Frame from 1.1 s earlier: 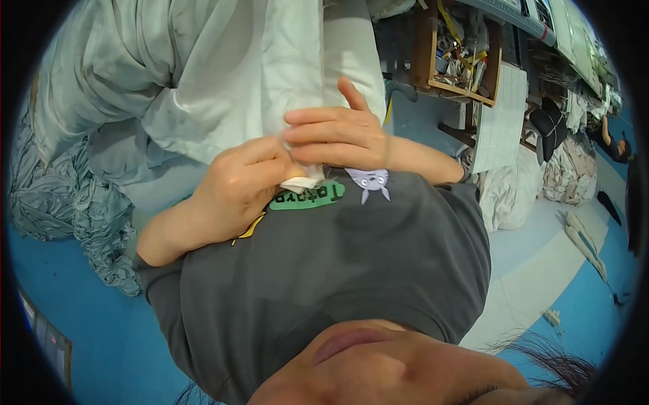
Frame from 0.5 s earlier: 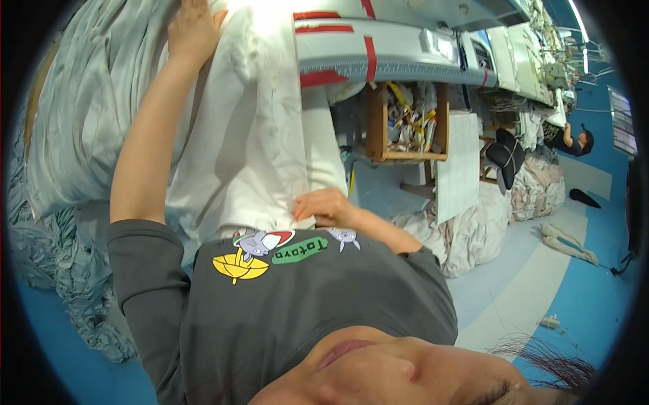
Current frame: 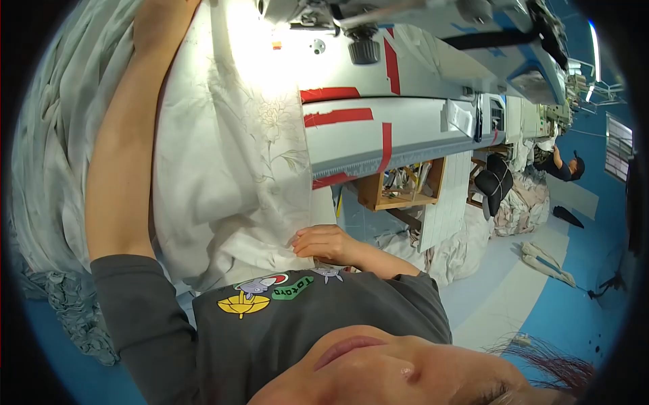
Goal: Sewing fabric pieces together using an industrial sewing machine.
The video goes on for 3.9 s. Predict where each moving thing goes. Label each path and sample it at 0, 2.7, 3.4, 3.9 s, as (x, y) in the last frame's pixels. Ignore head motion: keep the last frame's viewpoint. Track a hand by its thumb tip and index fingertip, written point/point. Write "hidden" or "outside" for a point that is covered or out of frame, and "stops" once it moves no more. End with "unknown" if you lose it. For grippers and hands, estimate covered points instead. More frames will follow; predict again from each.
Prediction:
large white and beige fabric cover: (198, 142) (95, 39) (158, 9) (126, 128)
right hand: (308, 253)/(304, 254) (294, 200)/(282, 201) (279, 198)/(273, 196) (279, 202)/(275, 201)

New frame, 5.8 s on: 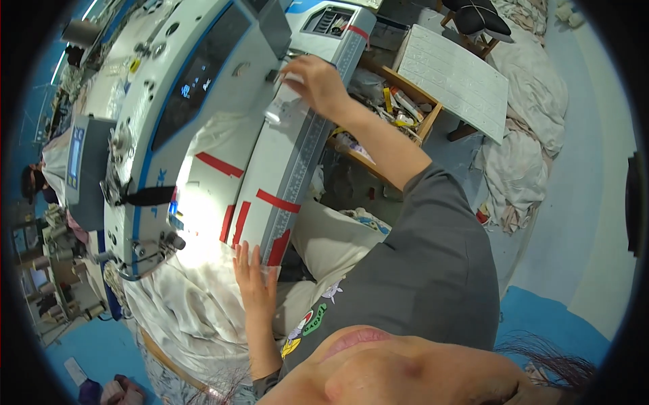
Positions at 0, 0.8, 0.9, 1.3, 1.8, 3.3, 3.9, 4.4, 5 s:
white printed care label: (282, 107) (282, 107) (282, 107) (282, 107) (282, 107) (259, 215) (264, 244) (256, 252) (250, 262)
left hand: (273, 269)/(256, 246) (288, 236)/(267, 208) unknown
right hand: (286, 80)/(285, 72) (315, 16)/(310, 15) (321, 14)/(312, 10) outside (303, 89)/(301, 80) (285, 215)/(274, 216) (273, 232)/(269, 229) (262, 253)/(262, 247) (259, 256)/(261, 251)

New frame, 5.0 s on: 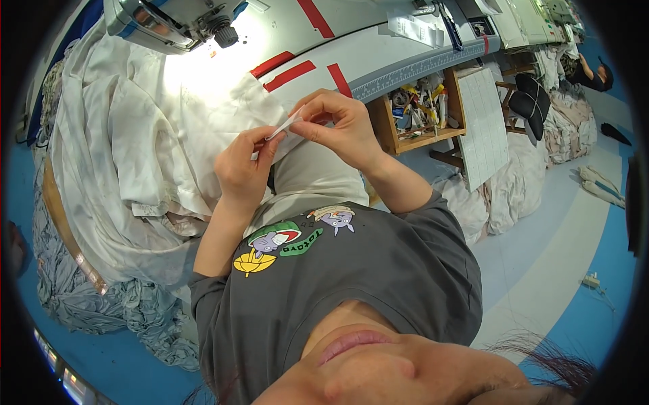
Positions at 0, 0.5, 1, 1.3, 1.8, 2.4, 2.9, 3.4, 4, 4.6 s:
large white and beige fabric cover: (147, 147) (147, 147) (147, 141) (162, 134) (145, 130) (147, 132) (151, 129) (154, 126) (137, 173) (154, 157)
white printed care label: (282, 127) (276, 134) (238, 132) hidden hidden hidden hidden hidden hidden hidden
left hand: (279, 135)/(271, 128) (279, 136)/(270, 128) (217, 141)/(211, 138) (123, 153)/(120, 152) (214, 70)/(211, 77) (210, 67)/(209, 78) (212, 98)/(220, 74) (215, 85)/(212, 66) (123, 225)/(91, 233) (111, 233)/(103, 223)
right hand: (296, 126)/(300, 123) (292, 129)/(296, 125) (288, 121)/(288, 110) (273, 143)/(259, 129) (273, 147)/(258, 137) (248, 74)/(234, 67) (258, 73)/(240, 62) (264, 74)/(249, 64) (249, 201)/(229, 200) (265, 155)/(225, 128)

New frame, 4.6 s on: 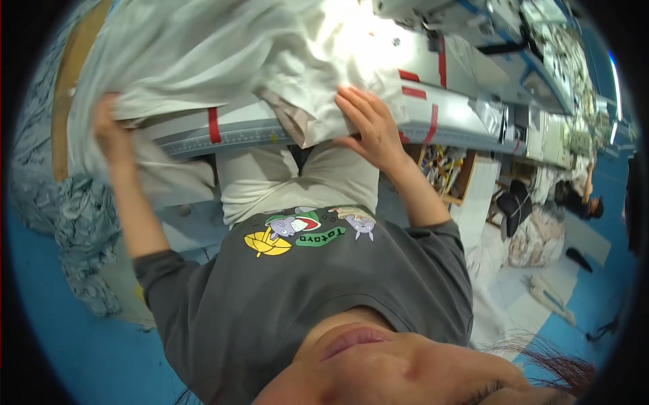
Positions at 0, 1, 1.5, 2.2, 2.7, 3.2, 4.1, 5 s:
large white and beige fabric cover: (238, 66) (182, 52) (131, 86) (193, 61) (162, 93) (217, 81) (225, 90) (197, 98)
left hand: (122, 110)/(123, 92) (115, 182)/(108, 174) unknown
right hand: (344, 135)/(339, 91) (221, 73)/(191, 38) (416, 38)/(410, 23) (185, 76)/(172, 50) (297, 33)/(267, 32) (486, 173)/(477, 166) (363, 101)/(366, 92) (344, 124)/(347, 118)

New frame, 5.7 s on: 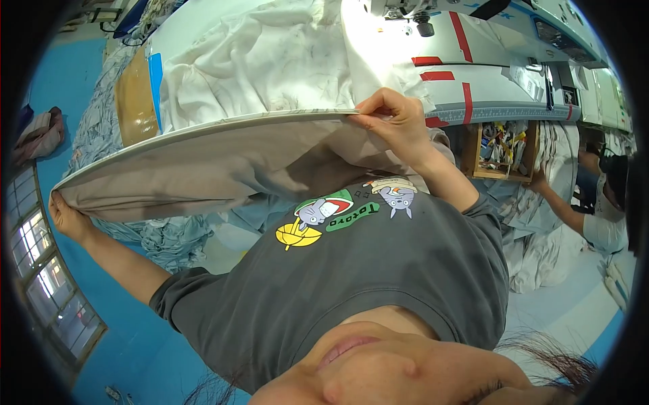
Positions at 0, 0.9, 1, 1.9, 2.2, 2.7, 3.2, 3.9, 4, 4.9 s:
large white and beige fabric cover: (248, 127) (233, 134) (257, 123) (273, 136) (268, 144) (268, 144) (272, 140) (270, 131) (252, 139) (273, 131)
left hand: (56, 195)/(58, 189) (97, 149)/(94, 142) (173, 110)/(158, 88) (70, 165)/(74, 155) (60, 161)/(64, 152) (42, 172)/(45, 162) (54, 185)/(58, 179) (70, 183)/(72, 176) (82, 178)/(80, 172) (89, 179)/(91, 172)
right hand: (354, 118)/(359, 114) (336, 114)/(337, 111) (315, 115)/(315, 110) (375, 145)/(370, 127) (357, 182)/(356, 162) (366, 148)/(359, 143) (392, 153)/(391, 149) (389, 133)/(391, 131) (393, 128)/(399, 127) (397, 123)/(404, 123)

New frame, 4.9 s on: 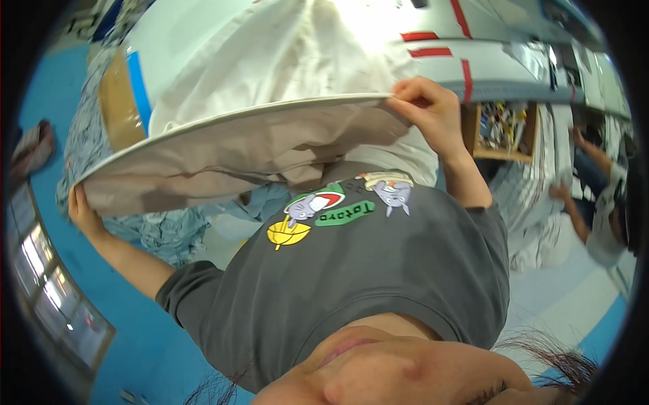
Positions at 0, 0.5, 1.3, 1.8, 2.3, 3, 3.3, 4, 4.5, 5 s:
large white and beige fabric cover: (259, 116) (277, 112) (256, 126) (243, 124) (197, 129) (228, 104) (230, 109) (238, 107) (217, 116) (203, 128)
left hand: (77, 186)/(79, 177) (122, 127)/(113, 115) (55, 178)/(63, 162) (48, 161)/(56, 145) unknown
right hand: (393, 103)/(401, 103) (365, 99)/(370, 92) (371, 111)/(354, 100) (355, 119)/(348, 109) (428, 80)/(419, 66) (383, 65)/(387, 58) (377, 84)/(378, 70) (392, 68)/(394, 65) (405, 56)/(410, 56) (407, 56)/(406, 53)

